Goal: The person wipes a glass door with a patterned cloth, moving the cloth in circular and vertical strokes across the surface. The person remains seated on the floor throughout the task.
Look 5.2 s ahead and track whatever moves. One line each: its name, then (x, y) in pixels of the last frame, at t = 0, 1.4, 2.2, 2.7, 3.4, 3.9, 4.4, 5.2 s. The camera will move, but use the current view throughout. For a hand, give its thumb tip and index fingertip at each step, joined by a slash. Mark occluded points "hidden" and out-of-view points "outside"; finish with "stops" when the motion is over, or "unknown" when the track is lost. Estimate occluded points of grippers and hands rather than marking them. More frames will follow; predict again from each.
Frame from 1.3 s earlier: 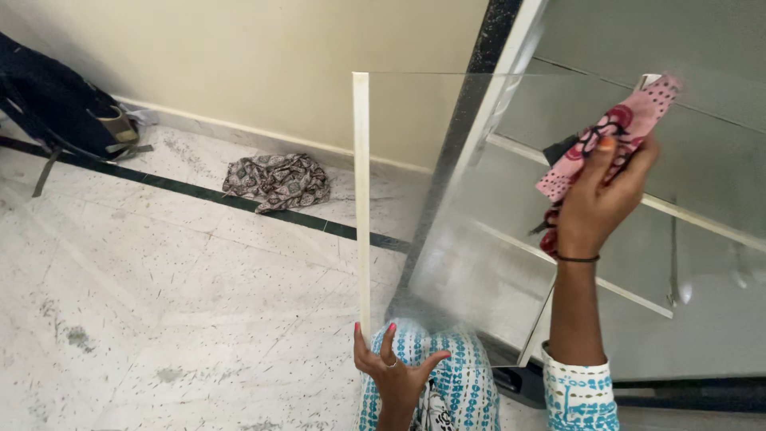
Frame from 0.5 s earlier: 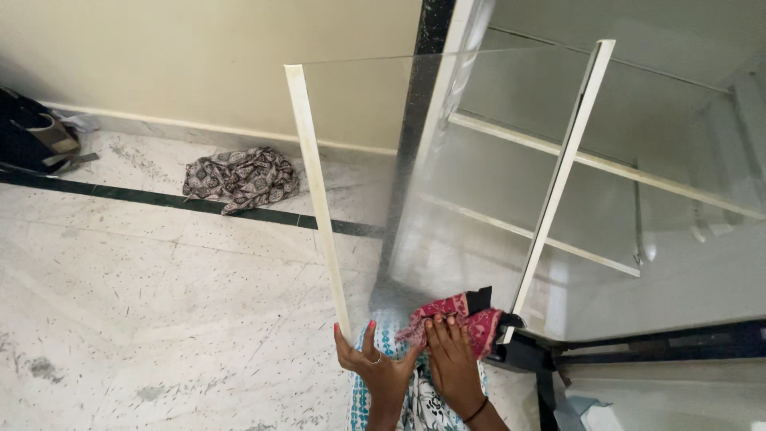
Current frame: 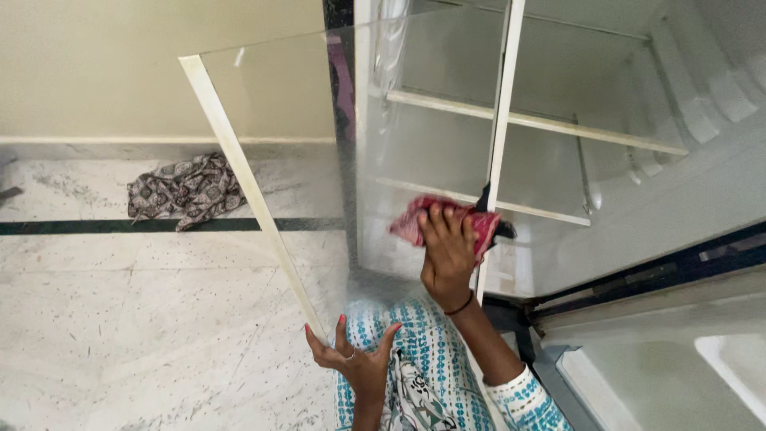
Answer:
glass fridge shelf with white edges: (383, 180) (396, 165) (388, 162) (396, 180) (408, 170) (405, 178) (396, 179) (397, 178)
pink and black patterned cloth: (452, 224) (411, 309) (323, 115) (493, 111) (401, 325) (422, 258) (439, 217) (386, 218)
left hand: (398, 329)/(340, 317) (375, 334)/(331, 319) (407, 325)/(342, 314) (406, 328)/(341, 319) (359, 345)/(318, 326) (363, 350)/(314, 332) (375, 323)/(308, 325) (375, 323)/(308, 323)
right hand: (435, 245)/(422, 216) (393, 331)/(372, 315) (307, 135)/(252, 118) (459, 129)/(452, 84) (370, 347)/(357, 327) (403, 273)/(382, 258) (392, 229)/(402, 194) (407, 205)/(386, 188)

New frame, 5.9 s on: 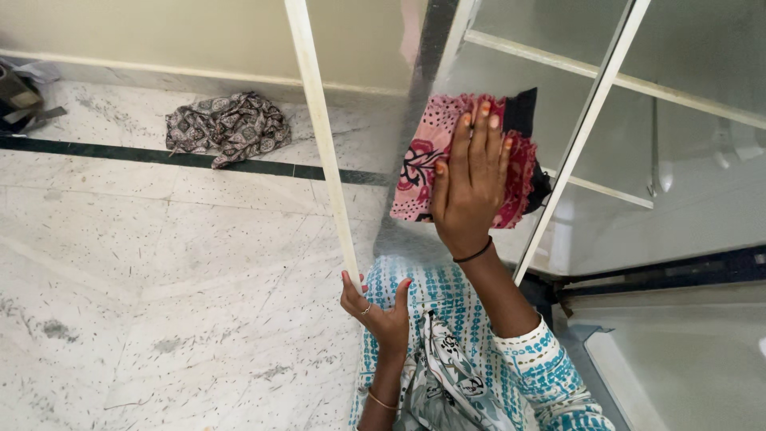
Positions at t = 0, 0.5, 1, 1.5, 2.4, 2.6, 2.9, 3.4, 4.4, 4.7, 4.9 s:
glass fridge shelf with white edges: (452, 132) (449, 139) (448, 140) (448, 133) (429, 149) (428, 148) (428, 143) (438, 145) (444, 147) (444, 143) (448, 150)
pink and black patterned cloth: (469, 158) (393, 207) (572, 72) (448, 225) (567, 31) (544, 95) (499, 214) (481, 275) (512, 57) (478, 171) (466, 239)
left hand: (410, 282)/(343, 274) (410, 284)/(342, 280) (409, 285)/(343, 280) (408, 283)/(345, 275) (434, 297)/(368, 278) (435, 295)/(370, 278) (437, 292)/(373, 273) (438, 300)/(376, 274) (443, 301)/(377, 279) (444, 297)/(378, 275) (443, 298)/(381, 274)
right hand: (441, 162)/(459, 122) (374, 214)/(356, 189) (538, 31)/outside (412, 240)/(410, 216) (531, 35)/outside (507, 113)/(526, 70) (470, 225)/(478, 202) (461, 285)/(458, 261) (465, 76)/(456, 8) (438, 197)/(423, 166) (438, 261)/(419, 239)

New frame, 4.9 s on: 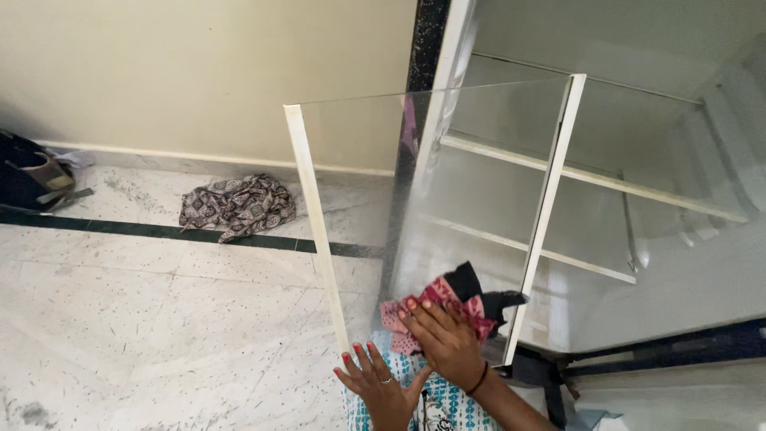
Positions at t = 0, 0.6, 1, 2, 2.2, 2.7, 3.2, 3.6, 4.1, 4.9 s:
pink and black patterned cloth: (449, 311) (449, 308) (379, 150) (451, 341) (482, 264) (537, 161) (488, 310) (467, 365) (473, 289) (497, 148)
left hand: (431, 370)/(368, 346) (441, 374)/(376, 347) (440, 372)/(374, 350) (435, 389)/(373, 361) (435, 390)/(372, 362) (433, 390)/(372, 361) (437, 389)/(377, 359) (433, 391)/(381, 357) (442, 395)/(382, 360) (435, 390)/(378, 357)
right hand: (423, 334)/(404, 312) (423, 317)/(409, 300) (350, 155)/(317, 118) (435, 352)/(415, 343) (468, 272)/(447, 253) (520, 158)/(501, 118) (470, 328)/(447, 315) (460, 399)/(441, 369) (457, 294)/(441, 270) (453, 142)/(464, 88)

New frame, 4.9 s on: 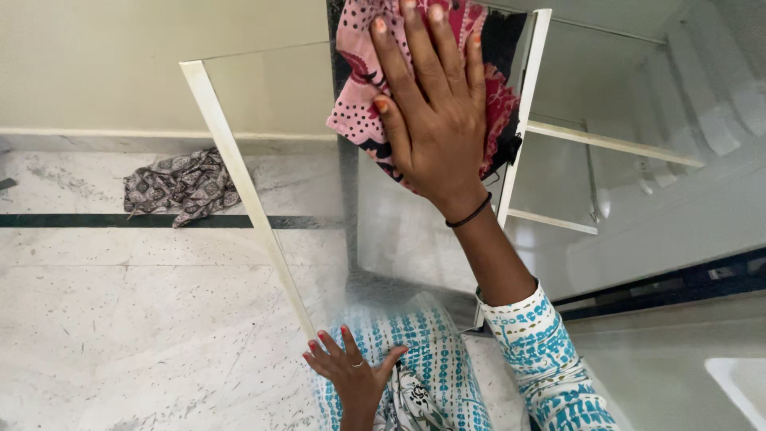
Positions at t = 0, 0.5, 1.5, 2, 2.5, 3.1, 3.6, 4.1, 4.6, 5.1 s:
glass fridge shelf with white edges: (383, 186) (375, 187) (390, 195) (391, 203) (385, 199) (387, 191) (389, 199) (383, 184) (385, 191) (387, 198)
pink and black patterned cloth: (425, 96) (411, 184) (407, 314) (410, 316) (406, 321) (404, 309) (394, 207) (368, 78) (386, 197) (400, 316)
left hand: (405, 354)/(342, 330) (405, 351)/(340, 329) (385, 365)/(355, 341) (379, 367)/(363, 354) (374, 376)/(362, 365) (398, 342)/(382, 315) (372, 241)/(348, 211) (345, 119)/(318, 74) (361, 235)/(340, 208) (386, 344)/(372, 325)
right hand: (378, 92)/(381, 29) (371, 203)/(367, 163) (390, 348)/(387, 326) (393, 355)/(395, 329) (396, 344)/(395, 327) (403, 332)/(410, 303) (381, 235)/(391, 195) (354, 111)/(366, 53) (370, 225)/(384, 186) (388, 340)/(402, 311)

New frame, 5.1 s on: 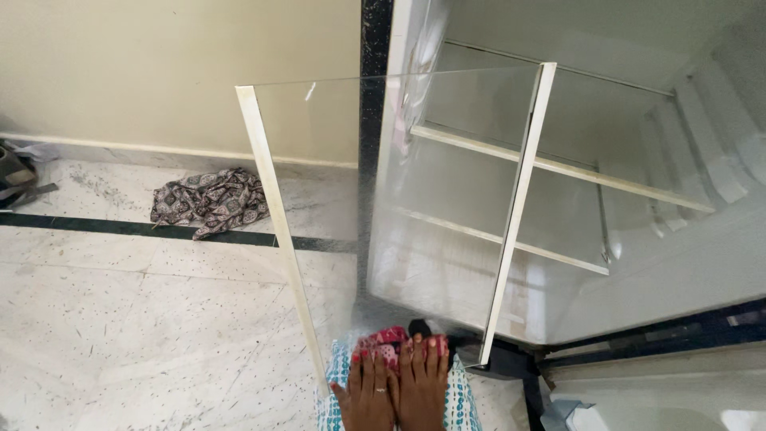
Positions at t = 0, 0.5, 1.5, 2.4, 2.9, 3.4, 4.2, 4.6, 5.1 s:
glass fridge shelf with white edges: (401, 227) (409, 248) (394, 213) (400, 232) (407, 245) (396, 218) (395, 226) (405, 237) (411, 236)
pink and black patterned cloth: (403, 346) (404, 305) (402, 156) (401, 362) (422, 221) (410, 99) (407, 250) (408, 334) (416, 340)
left hand: (387, 373)/(375, 352) (389, 335)/(370, 306) (372, 175)/(342, 136) (393, 382)/(368, 359) (391, 245)/(367, 205) (381, 113)/(360, 66) (393, 270)/(380, 241) (405, 355)/(399, 330) (411, 362)/(397, 332)
right hand: (390, 370)/(407, 341) (393, 333)/(407, 298) (389, 177)/(415, 133) (399, 381)/(419, 352) (403, 248)/(426, 204) (395, 119)/(415, 71) (405, 266)/(417, 237) (414, 357)/(424, 330) (416, 367)/(425, 333)

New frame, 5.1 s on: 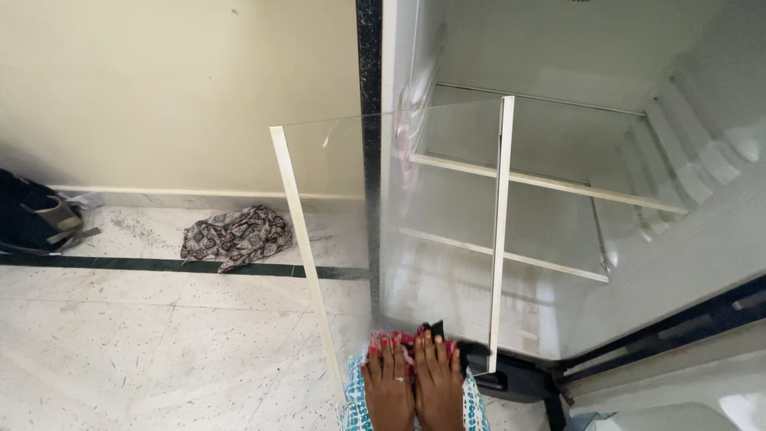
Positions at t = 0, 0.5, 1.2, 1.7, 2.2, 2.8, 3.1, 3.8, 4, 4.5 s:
glass fridge shelf with white edges: (405, 251) (395, 253) (374, 214) (385, 234) (397, 254) (397, 246) (394, 242) (390, 228) (391, 238) (393, 248)
pink and black patterned cloth: (413, 347) (390, 166) (377, 144) (392, 239) (409, 354) (416, 318) (397, 231) (397, 262) (400, 302) (399, 374)
left hand: (410, 371)/(395, 341) (383, 194)/(356, 154) (364, 163)/(341, 131) (374, 271)/(352, 247) (396, 388)/(377, 367) (404, 356)/(390, 325) (383, 258)/(362, 229) (381, 282)/(360, 260) (383, 324)/(366, 304) (392, 406)/(378, 382)
right hand: (414, 372)/(421, 338) (393, 192)/(404, 150) (381, 164)/(396, 128) (391, 253)/(407, 223) (406, 369)/(423, 340) (407, 337)/(417, 300) (392, 252)/(409, 212) (392, 274)/(404, 243) (394, 315)/(405, 288) (398, 394)/(412, 361)

